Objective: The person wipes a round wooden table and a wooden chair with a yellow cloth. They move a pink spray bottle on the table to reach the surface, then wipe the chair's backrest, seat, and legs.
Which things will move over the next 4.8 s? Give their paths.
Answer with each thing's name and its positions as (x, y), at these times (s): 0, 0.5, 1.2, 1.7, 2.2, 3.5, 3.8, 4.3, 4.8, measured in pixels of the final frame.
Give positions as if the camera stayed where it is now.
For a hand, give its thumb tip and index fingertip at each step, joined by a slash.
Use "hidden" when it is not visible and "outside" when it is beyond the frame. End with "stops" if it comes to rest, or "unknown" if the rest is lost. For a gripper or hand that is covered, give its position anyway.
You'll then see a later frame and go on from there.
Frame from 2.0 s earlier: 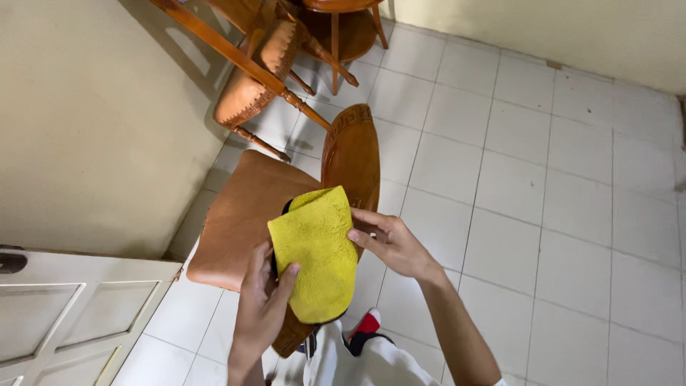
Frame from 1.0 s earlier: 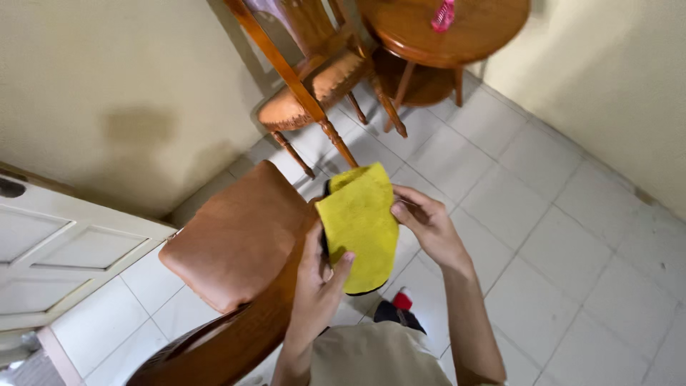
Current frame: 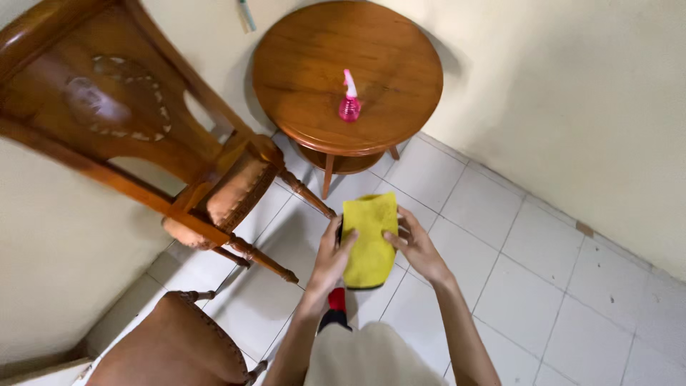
yellow cloth with black trim: (370, 240) (393, 148) (393, 90) (391, 78) (385, 73) (380, 87) (375, 94) (373, 97) (372, 85)
left hand: (357, 232)/(353, 216) (381, 140)/(378, 136) (385, 93)/(374, 85) (380, 96)/(374, 94) (370, 116)/(367, 118) (371, 89)/(369, 89) (361, 93)/(357, 89) (363, 118)/(350, 114) (347, 107)/(343, 99)
right hand: (385, 234)/(391, 205) (405, 141)/(409, 128) (400, 89)/(400, 79) (392, 88)/(390, 80) (381, 92)/(381, 89) (380, 76)/(380, 78) (376, 77)/(375, 71) (364, 109)/(365, 93) (391, 57)/(393, 51)

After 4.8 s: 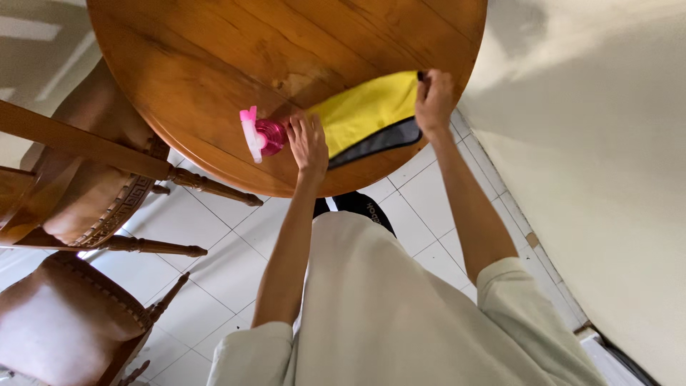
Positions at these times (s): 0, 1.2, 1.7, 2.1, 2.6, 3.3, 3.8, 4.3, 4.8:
yellow cloth with black trim: (367, 118) (346, 111) (350, 112) (356, 110) (361, 103) (372, 117) (374, 115) (383, 115) (379, 146)
left hand: (313, 134)/(311, 118) (294, 136)/(284, 128) (319, 124)/(307, 108) (301, 107)/(290, 85) (304, 100)/(295, 75) (370, 100)/(367, 90) (368, 130)/(366, 118) (364, 113)/(356, 106) (369, 144)/(363, 134)
right hand: (420, 81)/(428, 72) (405, 113)/(411, 116) (385, 109)/(393, 89) (330, 110)/(330, 86) (307, 142)/(320, 122) (414, 126)/(413, 130) (400, 132)/(411, 133) (396, 126)/(414, 104) (385, 148)/(384, 131)

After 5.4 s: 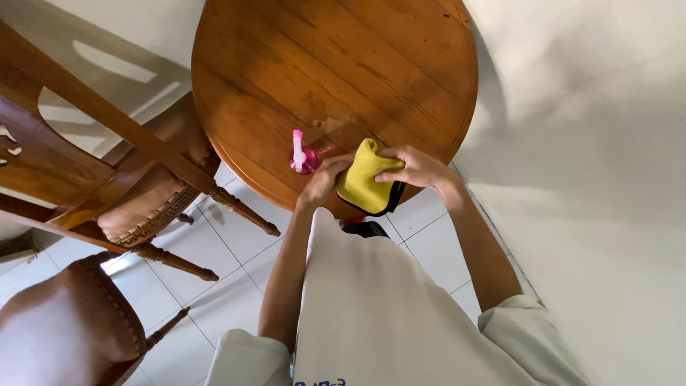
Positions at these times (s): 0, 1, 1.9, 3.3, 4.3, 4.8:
yellow cloth with black trim: (370, 179) (382, 145) (392, 119) (359, 120) (356, 129) (361, 123)
pink spray bottle: (303, 159) (303, 159) (303, 159) (347, 169) (336, 176) (333, 178)
left hand: (347, 160)/(360, 157) (369, 142)/(373, 137) (350, 160)/(310, 123) (349, 158)/(346, 151) (334, 161)/(322, 144) (353, 169)/(308, 153)
right hand: (376, 182)/(369, 162) (380, 133)/(387, 128) (391, 117)/(391, 113) (366, 111)/(372, 117) (362, 120)/(369, 123) (369, 116)/(373, 122)

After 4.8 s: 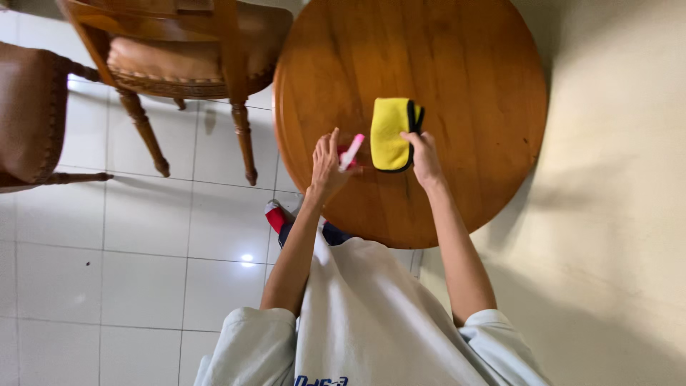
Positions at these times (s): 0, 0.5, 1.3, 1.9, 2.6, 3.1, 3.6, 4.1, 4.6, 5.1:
yellow cloth with black trim: (396, 134) (325, 106) outside outside outside outside outside outside outside outside
pink spray bottle: (347, 157) (411, 154) stops
left hand: (361, 170)/(335, 130) (294, 162)/(277, 138) (243, 57)/(234, 41) outside outside outside outside outside outside outside
right hand: (406, 133)/(405, 140) (323, 109)/(327, 114) outside outside outside outside outside outside outside outside

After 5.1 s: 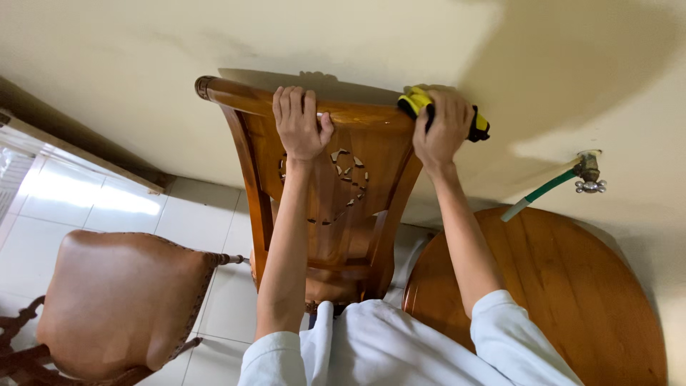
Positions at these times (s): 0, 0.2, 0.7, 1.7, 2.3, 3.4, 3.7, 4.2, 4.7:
yellow cloth with black trim: (442, 114) (425, 126) (419, 118) (397, 117) (388, 113) (377, 114) (382, 115) (384, 109) (376, 112)
left hand: (323, 109)/(311, 93) (325, 110)/(312, 95) (329, 109)/(315, 92) (333, 129)/(317, 86) (328, 127)/(314, 85) (318, 120)/(317, 78) (320, 122)/(317, 78) (314, 116)/(300, 72) (311, 119)/(302, 76)
right hand: (424, 108)/(428, 93) (398, 128)/(417, 108) (387, 121)/(395, 97) (362, 129)/(377, 96) (352, 125)/(367, 89) (348, 129)/(360, 95) (354, 132)/(361, 91) (358, 114)/(365, 81) (347, 121)/(358, 90)

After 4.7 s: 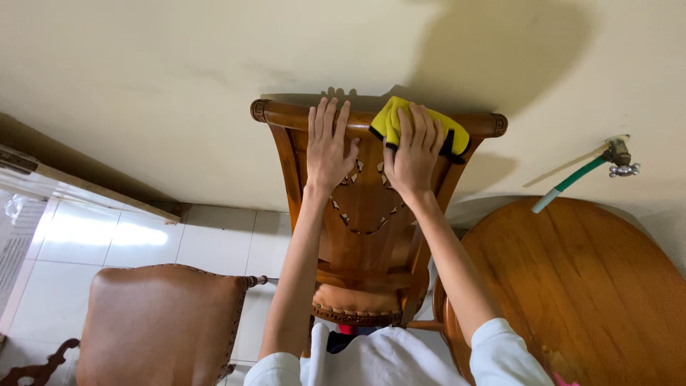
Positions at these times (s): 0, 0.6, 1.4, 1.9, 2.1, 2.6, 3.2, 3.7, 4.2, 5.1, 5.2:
yellow cloth with black trim: (419, 129) (411, 125) (403, 117) (402, 115) (401, 126) (390, 110) (393, 119) (362, 112) (344, 111) (390, 133) (387, 124)
left hand: (352, 140)/(344, 102) (354, 141)/(345, 100) (343, 138)/(335, 94) (344, 141)/(325, 95) (339, 142)/(331, 95) (335, 142)/(329, 93) (321, 171)/(304, 143) (314, 169)/(303, 148) (308, 171)/(300, 150) (311, 170)/(304, 149) (313, 170)/(307, 149)
right hand: (389, 139)/(403, 110) (375, 136)/(388, 104) (369, 133)/(377, 98) (368, 142)/(375, 100) (368, 144)/(373, 114) (357, 140)/(362, 97) (352, 143)/(362, 103) (328, 143)/(327, 96) (326, 126)/(313, 97) (366, 163)/(357, 124) (359, 155)/(362, 108)

